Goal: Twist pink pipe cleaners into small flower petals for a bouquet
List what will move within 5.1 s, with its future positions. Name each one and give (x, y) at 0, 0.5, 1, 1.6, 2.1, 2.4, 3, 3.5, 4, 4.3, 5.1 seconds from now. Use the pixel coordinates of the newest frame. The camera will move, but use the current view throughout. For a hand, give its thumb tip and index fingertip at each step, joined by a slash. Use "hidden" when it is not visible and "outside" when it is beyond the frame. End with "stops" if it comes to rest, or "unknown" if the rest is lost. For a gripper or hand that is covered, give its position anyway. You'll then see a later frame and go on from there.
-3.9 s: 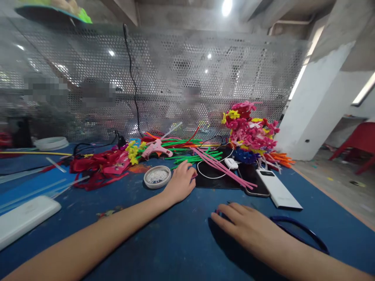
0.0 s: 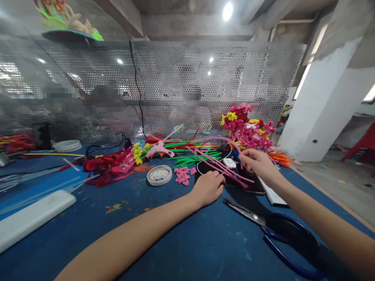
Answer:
pink pipe cleaner: (220, 139) (277, 147) (311, 206) (319, 200) (316, 196) (321, 201) (273, 175) (241, 202) (245, 210) stops
bunch of pink pipe cleaners: (224, 169) (224, 169) (224, 169) (224, 169) (215, 159) (215, 166) (218, 169) stops
left hand: (222, 186)/(224, 185) (223, 175)/(222, 175) (227, 184)/(228, 186) (223, 181)/(230, 173) (231, 174)/(234, 179) (221, 177)/(232, 178) (217, 179)/(218, 183) (220, 189)/(221, 193) (221, 194)/(223, 197) stops
right hand: (239, 157)/(240, 162) (225, 172)/(229, 174) (253, 175)/(248, 181) (269, 176)/(260, 178) (260, 177)/(252, 179) (264, 176)/(255, 175) (220, 180)/(218, 182) (235, 195)/(238, 199) (233, 195)/(246, 204) (234, 188)/(249, 200) (235, 188)/(249, 200)

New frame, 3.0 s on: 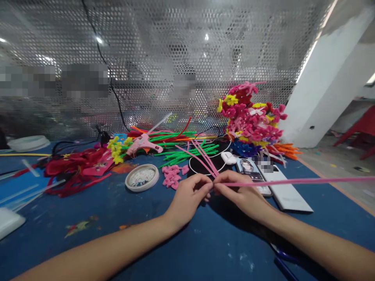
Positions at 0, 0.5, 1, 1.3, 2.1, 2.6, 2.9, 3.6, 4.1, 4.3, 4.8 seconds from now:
pink pipe cleaner: (293, 182) (246, 218) (252, 229) stops
left hand: (214, 186)/(215, 190) (218, 197)/(219, 203) (219, 204)/(221, 208) stops
right hand: (217, 187)/(215, 190) (237, 203)/(241, 207) (233, 203)/(249, 213) (235, 195)/(254, 209) (236, 194)/(254, 208) (235, 197)/(251, 213) (234, 199)/(249, 213) (236, 194)/(252, 209) (236, 194)/(251, 209) (237, 193)/(252, 209) (239, 192)/(254, 208)

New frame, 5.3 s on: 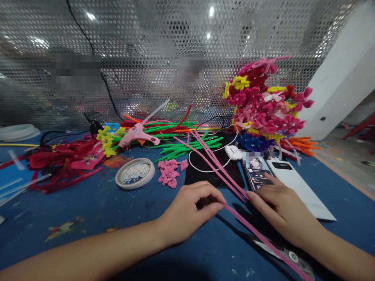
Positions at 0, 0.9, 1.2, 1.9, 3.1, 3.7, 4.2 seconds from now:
pink pipe cleaner: (270, 245) (279, 221) (280, 221) (277, 204) (268, 181) (269, 183) (260, 187)
left hand: (222, 205)/(225, 207) (210, 177)/(207, 178) (210, 178)/(207, 178) (205, 170)/(200, 173) (211, 180)/(211, 179) (218, 191)/(215, 191) (226, 214)/(223, 211)
right hand: (247, 195)/(266, 213) (247, 195)/(265, 213) (247, 196)/(264, 212) (248, 197)/(262, 213) (247, 195)/(269, 216) (247, 198)/(264, 218) (245, 203)/(264, 219)

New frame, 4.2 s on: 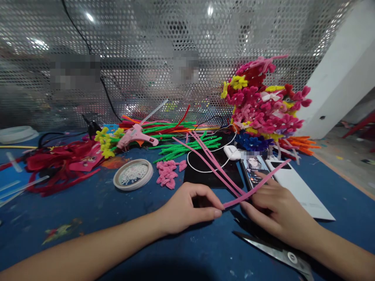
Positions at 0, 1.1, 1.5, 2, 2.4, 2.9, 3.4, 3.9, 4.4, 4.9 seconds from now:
pink pipe cleaner: (258, 187) (297, 267) (300, 277) outside outside (321, 278) (319, 277) (318, 279) (311, 278) outside
left hand: (224, 215)/(221, 212) (237, 253)/(242, 258) (235, 256)/(241, 260) (237, 260)/(245, 265) (237, 260)/(245, 265) (240, 256)/(243, 246) (235, 229)/(236, 229) (234, 230)/(237, 230) (232, 219)/(232, 218) (228, 227)/(235, 229)
right hand: (243, 204)/(262, 220) (249, 236)/(245, 226) (266, 198)/(266, 174) (262, 204)/(259, 173) (264, 200)/(263, 170) (264, 197)/(263, 170) (263, 201)/(259, 171) (261, 202)/(259, 173) (254, 229)/(245, 217) (239, 237)/(234, 237)

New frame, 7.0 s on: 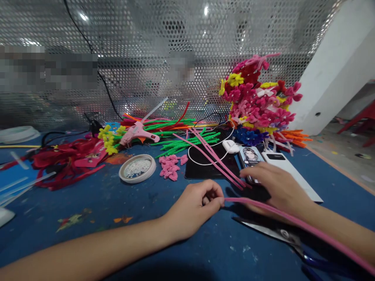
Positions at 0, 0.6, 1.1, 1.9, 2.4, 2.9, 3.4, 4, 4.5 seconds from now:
pink pipe cleaner: (293, 219) (279, 227) (282, 229) (233, 213) (270, 247) (269, 232) (270, 222) (278, 203) (282, 198)
left hand: (224, 200)/(223, 204) (223, 203)/(223, 206) (223, 204)/(223, 207) (228, 209)/(227, 215) (226, 206)/(227, 216) (223, 188)/(219, 197) (221, 184)/(216, 191) (220, 183)/(220, 183) (224, 194)/(228, 194)
right hand: (242, 195)/(241, 178) (250, 180)/(252, 161) (250, 173)/(258, 160) (251, 229)/(233, 224) (236, 218)/(226, 222) (239, 229)/(246, 238) (238, 220)/(240, 228) (245, 193)/(244, 199) (242, 190)/(240, 193)

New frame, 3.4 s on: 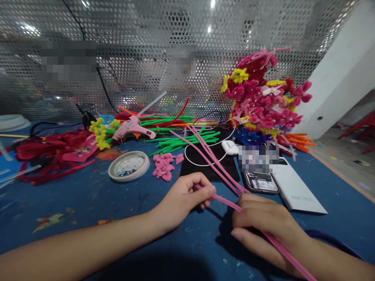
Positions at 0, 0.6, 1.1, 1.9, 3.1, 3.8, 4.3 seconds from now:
pink pipe cleaner: (271, 238) (281, 217) (286, 211) (295, 233) (305, 237) (305, 245) (314, 246)
left hand: (217, 189)/(212, 197) (217, 189)/(217, 188) (220, 200)/(225, 201) (218, 207)/(220, 206) (220, 210)/(220, 209) stops
right hand: (235, 234)/(237, 241) (244, 202)/(242, 209) (241, 197)/(238, 200) (236, 191)/(251, 208) (235, 186)/(254, 206) (237, 189)/(250, 208) (235, 186)/(254, 207)

